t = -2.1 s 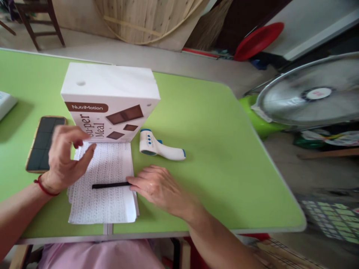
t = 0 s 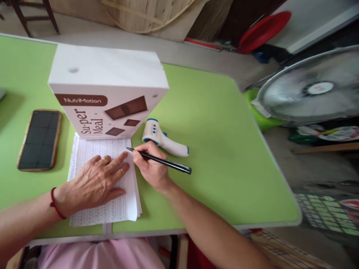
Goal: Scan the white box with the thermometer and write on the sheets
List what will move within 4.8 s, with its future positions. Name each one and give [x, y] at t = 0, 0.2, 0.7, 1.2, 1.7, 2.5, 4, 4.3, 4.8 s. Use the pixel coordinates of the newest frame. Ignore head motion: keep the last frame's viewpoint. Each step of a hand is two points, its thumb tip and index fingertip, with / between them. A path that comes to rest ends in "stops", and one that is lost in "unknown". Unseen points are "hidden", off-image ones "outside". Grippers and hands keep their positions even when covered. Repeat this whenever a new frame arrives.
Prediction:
black pen: [159, 160] [160, 160] [160, 160] [162, 160] [162, 159] [166, 159] [164, 159] [169, 174] [116, 190]
left hand: [120, 188]/[126, 167] [120, 188]/[126, 166] [121, 187]/[127, 166] [120, 188]/[126, 166] [121, 188]/[126, 166] [121, 188]/[125, 167] [121, 187]/[125, 167] [121, 187]/[126, 167] [104, 159]/[103, 159]
right hand: [135, 151]/[135, 155] [135, 151]/[136, 155] [136, 151]/[136, 154] [136, 151]/[137, 154] [137, 150]/[138, 154] [141, 149]/[141, 154] [139, 149]/[140, 153] [144, 155]/[143, 155] [138, 178]/[132, 182]

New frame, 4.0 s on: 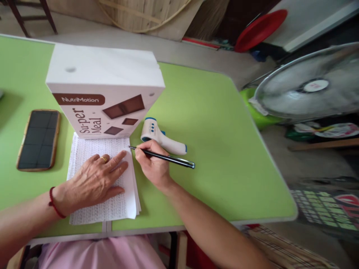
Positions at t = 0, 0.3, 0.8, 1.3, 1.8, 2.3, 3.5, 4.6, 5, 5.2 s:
white NutriMotion box: [105, 94] [105, 94] [105, 94] [106, 98] [112, 114] [112, 117] [112, 115] stops
black pen: [162, 157] [166, 172] [115, 188] [112, 196] [113, 197] [105, 205] stops
white and blue infrared thermometer: [161, 139] [161, 139] [161, 139] [161, 139] [161, 139] [161, 139] [131, 175] [127, 174] stops
left hand: [120, 186]/[124, 166] [120, 186]/[125, 166] [103, 158]/[102, 158] [101, 129]/[88, 112] [101, 144]/[92, 130] [103, 146]/[91, 122] [102, 147]/[91, 129] [103, 147]/[93, 127] stops
right hand: [138, 148]/[139, 152] [142, 153]/[141, 153] [137, 176]/[131, 181] [121, 190]/[126, 194] [121, 193]/[125, 192] [124, 192]/[126, 188] [121, 191]/[123, 180] [116, 192]/[118, 182] stops

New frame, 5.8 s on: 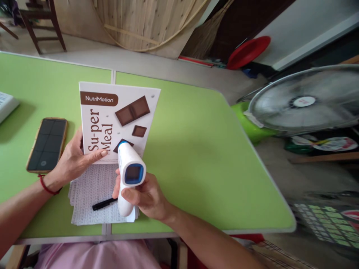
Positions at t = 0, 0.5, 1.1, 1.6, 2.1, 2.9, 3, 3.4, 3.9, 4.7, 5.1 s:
white NutriMotion box: [117, 123] [117, 124] [114, 117] [120, 110] [115, 109] stops
black pen: [109, 203] [109, 203] [109, 203] [109, 203] [109, 203] [175, 159] [171, 159] [160, 163] [155, 163] stops
white and blue infrared thermometer: [129, 175] [168, 140] [153, 149] [151, 149] [160, 143] stops
left hand: [107, 151]/[100, 134] [109, 152]/[100, 138] [104, 147]/[93, 126] [99, 138]/[96, 131] [92, 139]/[81, 124] [123, 191]/[124, 172] [123, 195]/[125, 170] [122, 194]/[128, 168] stops
right hand: [119, 194]/[121, 185] [160, 151]/[164, 135] [153, 155]/[149, 140] [153, 155]/[149, 141] [148, 164]/[144, 156] [149, 161]/[150, 163] [146, 157]/[146, 158] [134, 158]/[137, 159] stops

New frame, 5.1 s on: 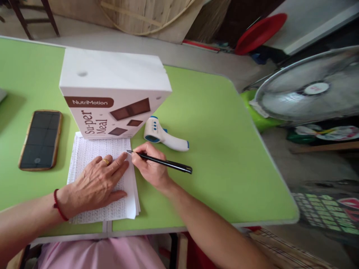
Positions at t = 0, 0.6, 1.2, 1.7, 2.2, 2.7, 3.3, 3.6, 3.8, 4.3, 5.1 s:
white NutriMotion box: [114, 96] [114, 96] [114, 96] [114, 96] [114, 96] [114, 96] [114, 96] [114, 96] [114, 96] [114, 96] [114, 105]
black pen: [160, 161] [162, 160] [161, 161] [164, 160] [164, 160] [163, 160] [164, 160] [164, 160] [163, 160] [125, 172] [115, 181]
left hand: [122, 190]/[127, 162] [122, 190]/[126, 164] [122, 189]/[127, 163] [122, 190]/[126, 164] [122, 190]/[126, 164] [122, 190]/[126, 163] [122, 190]/[126, 164] [122, 190]/[127, 163] [122, 190]/[126, 163] [110, 176]/[124, 168] unknown
right hand: [133, 152]/[136, 156] [135, 151]/[137, 155] [135, 152]/[137, 156] [137, 151]/[139, 155] [138, 151]/[140, 156] [136, 151]/[138, 154] [137, 151]/[139, 155] [137, 151]/[139, 154] [137, 151]/[138, 154] [145, 163]/[137, 165] [124, 181]/[125, 181]

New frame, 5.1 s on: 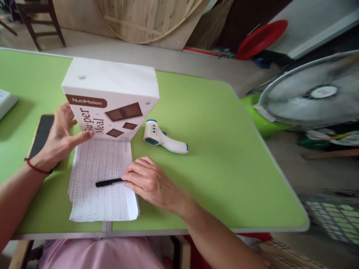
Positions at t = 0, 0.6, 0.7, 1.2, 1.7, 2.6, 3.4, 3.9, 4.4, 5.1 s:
white NutriMotion box: [114, 109] [115, 115] [117, 120] [112, 120] [114, 120] [113, 119] [113, 118] [113, 118] [113, 118] [116, 124]
black pen: [115, 181] [116, 193] [116, 193] [121, 184] stops
white and blue infrared thermometer: [163, 140] [163, 140] [163, 140] [161, 137] [171, 158] [130, 176] [131, 176] [131, 176] [130, 176] [169, 134]
right hand: [124, 181]/[124, 182] [122, 192]/[127, 191] [122, 192]/[126, 191] [164, 147]/[161, 135] [149, 177]/[143, 166] [121, 190]/[118, 180] [122, 190]/[119, 180] [123, 189]/[120, 181] [122, 189]/[118, 177] [165, 142]/[169, 125]

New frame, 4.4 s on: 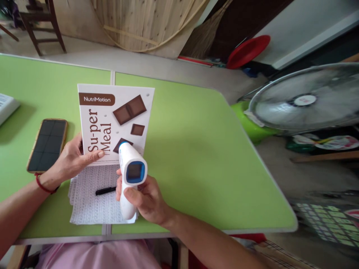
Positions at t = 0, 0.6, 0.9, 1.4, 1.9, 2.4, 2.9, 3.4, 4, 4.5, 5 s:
white NutriMotion box: [115, 123] [117, 129] [118, 128] [110, 111] stops
black pen: [109, 190] [109, 190] [109, 190] [109, 190] [109, 190] [109, 190] [119, 184] [198, 156] [158, 164] stops
white and blue infrared thermometer: [131, 178] [166, 139] [155, 149] [149, 147] [149, 146] [150, 147] [155, 145] stops
left hand: [106, 152]/[102, 141] [104, 157]/[96, 136] [103, 157]/[94, 135] [101, 142]/[88, 120] [96, 140]/[91, 131] [92, 144]/[87, 127] unknown
right hand: [122, 190]/[118, 179] [163, 146]/[166, 130] [149, 152]/[148, 140] [152, 153]/[149, 140] [152, 152]/[149, 139] [155, 153]/[150, 139] [137, 183]/[137, 181] [155, 157]/[156, 157] [133, 159]/[133, 161] stops

